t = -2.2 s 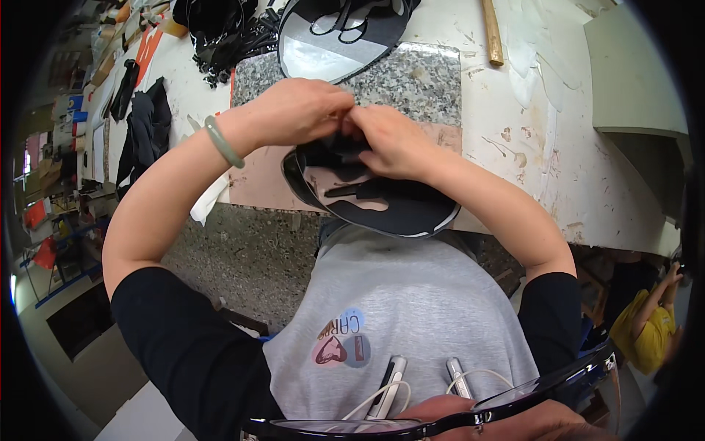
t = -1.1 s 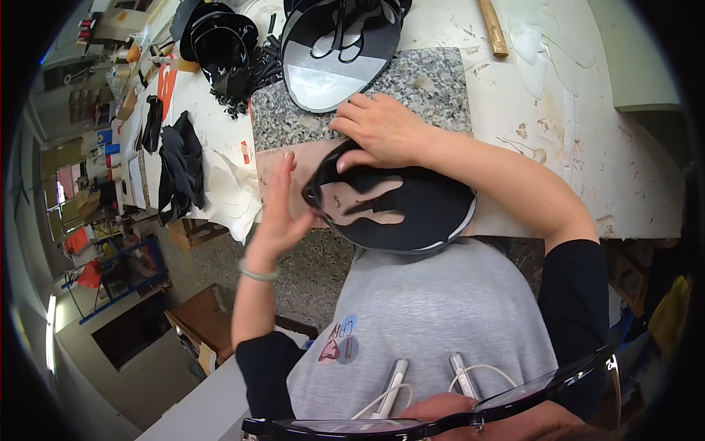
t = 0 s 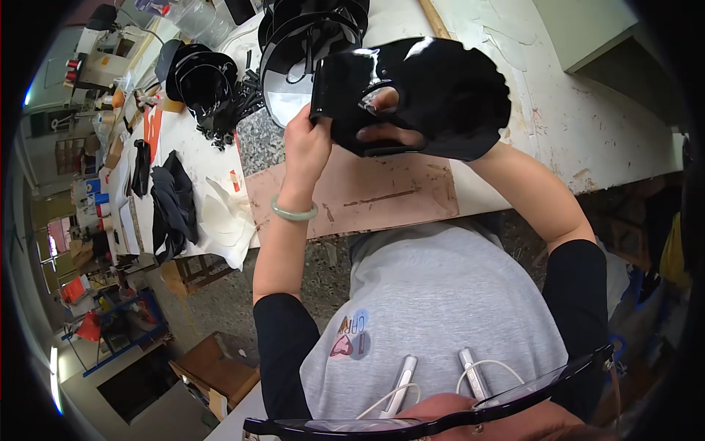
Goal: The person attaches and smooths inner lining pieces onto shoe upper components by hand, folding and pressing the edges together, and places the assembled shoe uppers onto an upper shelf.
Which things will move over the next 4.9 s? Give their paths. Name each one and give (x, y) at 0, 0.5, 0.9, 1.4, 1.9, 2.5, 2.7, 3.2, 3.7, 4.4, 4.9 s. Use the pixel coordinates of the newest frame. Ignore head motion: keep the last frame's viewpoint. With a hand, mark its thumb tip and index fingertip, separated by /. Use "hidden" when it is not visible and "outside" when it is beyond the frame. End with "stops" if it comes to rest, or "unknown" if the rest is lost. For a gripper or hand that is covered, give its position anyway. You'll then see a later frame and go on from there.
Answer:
glossy black shoe upper with black lining: (413, 99) (446, 67) (449, 28) (421, 111) (412, 118) (409, 103) (395, 98) (365, 156) (368, 167) (364, 189) (352, 185)
left hand: (329, 115)/(335, 107) (356, 65)/(363, 63) (334, 44)/(339, 30) (337, 47)/(340, 37) (345, 53)/(338, 39) (330, 38)/(323, 37) (328, 27)/(320, 26) (295, 163)/(286, 138) (285, 178)/(280, 160) (322, 153)/(309, 152) (332, 137)/(310, 136)
right hand: (376, 125)/(375, 112) (400, 74)/(397, 52) (387, 50)/(379, 41) (378, 27)/(375, 30) (392, 12)/(395, 8) (380, 3)/outside (364, 8)/(363, 6) (393, 234)/(370, 181) (330, 241)/(312, 182) (400, 163)/(382, 153) (391, 224)/(381, 172)

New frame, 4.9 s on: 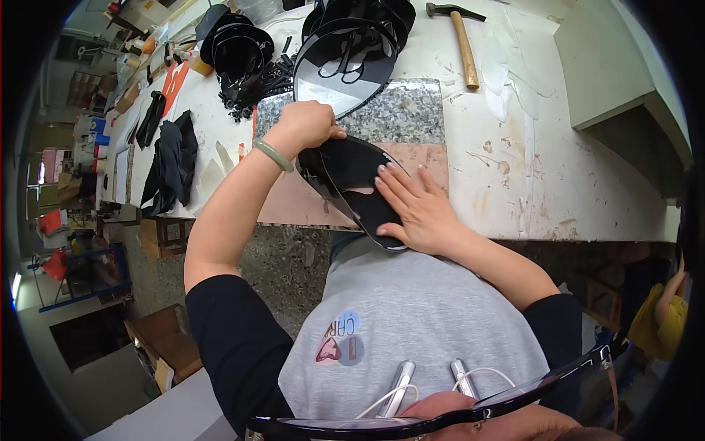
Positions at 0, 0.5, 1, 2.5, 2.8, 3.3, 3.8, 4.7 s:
glossy black shoe upper with black lining: (352, 185) (357, 195) (358, 197) (376, 183) (332, 106) (389, 123) (402, 72) (402, 104)
left hand: (344, 137)/(324, 132) (336, 149)/(325, 147) (340, 152)/(332, 146) (344, 137)/(342, 135) (377, 140)/(391, 133) (389, 181)/(393, 144) (392, 96)/(384, 55) (402, 125)/(408, 111)
right hand: (381, 230)/(383, 179) (381, 236)/(376, 217) (380, 213)/(375, 188) (419, 188)/(410, 178) (397, 204)/(394, 161) (413, 175)/(434, 168) (437, 57)/(435, 75) (430, 145)/(438, 146)

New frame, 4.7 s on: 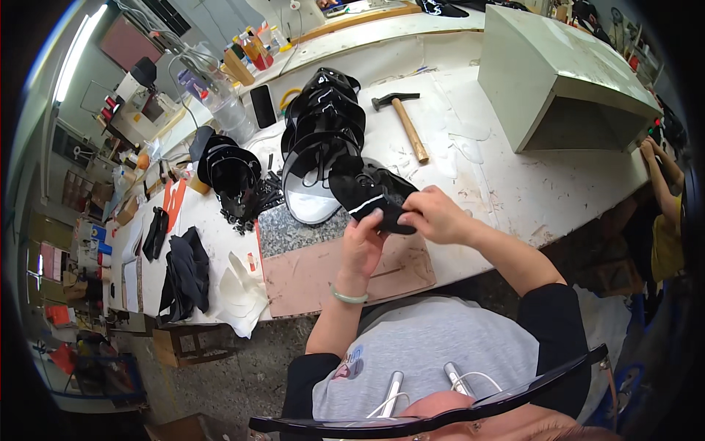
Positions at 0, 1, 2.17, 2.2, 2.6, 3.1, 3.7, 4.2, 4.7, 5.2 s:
glossy black shoe upper with black lining: (372, 194) (383, 213) (419, 208) (418, 202) (408, 225) (423, 229) (409, 168) outside (399, 19) (399, 19)
left hand: (377, 210)/(378, 198) (383, 230)/(377, 218) (407, 210)/(403, 188) (406, 209)/(402, 189) (387, 236)/(387, 220) (410, 254)/(410, 240) (405, 224)/(405, 210) (411, 239)/(416, 229) (412, 228)/(413, 211) (393, 280)/(395, 258)
right hand: (402, 219)/(408, 217) (404, 232)/(406, 229) (409, 173)/(413, 167) (408, 171)/(412, 163) (468, 200)/(469, 210) (452, 246)/(443, 237) (450, 171)/(449, 155) (440, 0)/outside (386, 63)/(388, 47) (320, 217)/(309, 193)

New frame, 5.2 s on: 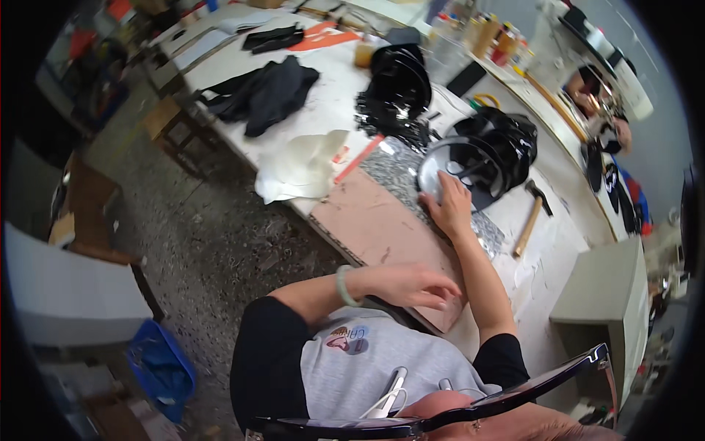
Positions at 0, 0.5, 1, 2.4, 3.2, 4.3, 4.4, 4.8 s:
glossy black shoe upper with grey and white inside: (460, 174) (520, 148) (443, 235) (419, 258) stops
matte black fabric lining piece: hidden hidden hidden (272, 98) (328, 68) (519, 212) (529, 211) (477, 251)
left hand: (442, 305)/(454, 292) (293, 176)/(299, 170) (311, 165)/(314, 158) (266, 132)/(261, 110) (282, 127)/(280, 102) (499, 173)/(519, 154) (514, 171)/(525, 152) (462, 188)/(477, 226)
right hand: (424, 197)/(439, 175) (561, 146)/(562, 139) (413, 274)/(414, 266) (276, 116)/(278, 117) (354, 52)/(347, 57) (567, 234)/(566, 226) (570, 235)/(579, 224) (518, 255)/(517, 251)

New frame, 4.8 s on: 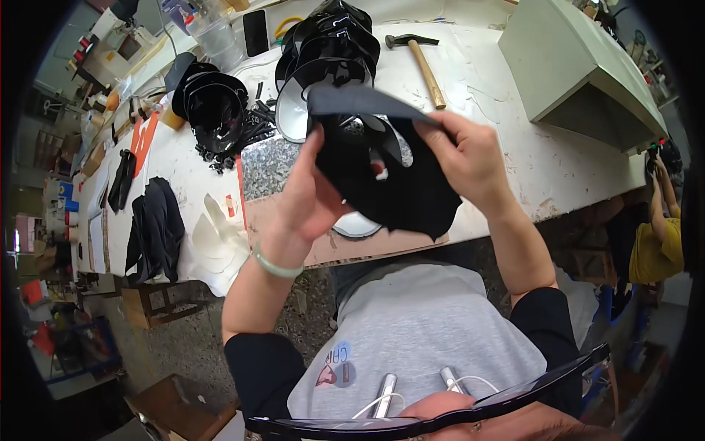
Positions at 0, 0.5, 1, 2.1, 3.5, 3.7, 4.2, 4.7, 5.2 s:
matte black fabric lining piece: (383, 163) (361, 151) (357, 163) (354, 176) (355, 179) (355, 179) (350, 169) (356, 168) (359, 175)
left hand: (311, 131)/(364, 141) (331, 151)/(322, 121) (333, 190)/(307, 126) (327, 199)/(321, 147) (329, 197)/(318, 145) (330, 196)/(320, 144) (360, 224)/(370, 208) (366, 231)/(383, 202) (368, 237)/(361, 202)
right hand: (422, 126)/(420, 120) (382, 166)/(389, 135) (377, 189)/(383, 152) (381, 198)/(390, 160) (380, 199)/(390, 162) (380, 198)/(391, 161) (380, 195)/(388, 158) (389, 169)/(386, 154) (392, 164)/(393, 140)

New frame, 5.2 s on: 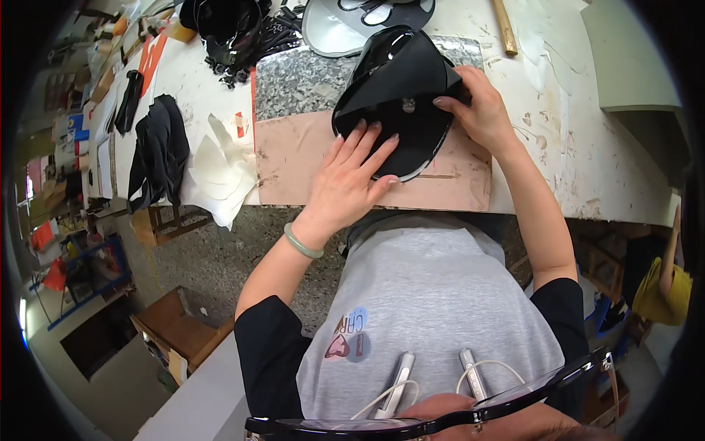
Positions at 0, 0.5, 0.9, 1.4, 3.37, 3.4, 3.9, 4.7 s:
glossy black shoe upper with grey and white inside: (391, 105) (391, 105) (391, 105) (460, 111) (384, 139) (384, 139) (394, 137) (368, 131)
matte black fabric lining piece: (399, 105) (390, 104) (390, 104) (467, 152) (394, 135) (395, 134) (404, 134) (379, 125)
left hand: (396, 180)/(395, 138) (367, 202)/(373, 153) (336, 149)/(365, 140) (403, 59)/(419, 57) (395, 164)/(402, 145) (393, 163)/(400, 145) (386, 156)/(396, 142) (358, 163)/(376, 139)
right hand: (441, 101)/(448, 72) (403, 217)/(391, 157) (412, 201)/(400, 153) (529, 33)/(555, 11) (435, 181)/(458, 149) (434, 183)/(456, 150) (440, 177)/(451, 167) (420, 200)/(440, 178)

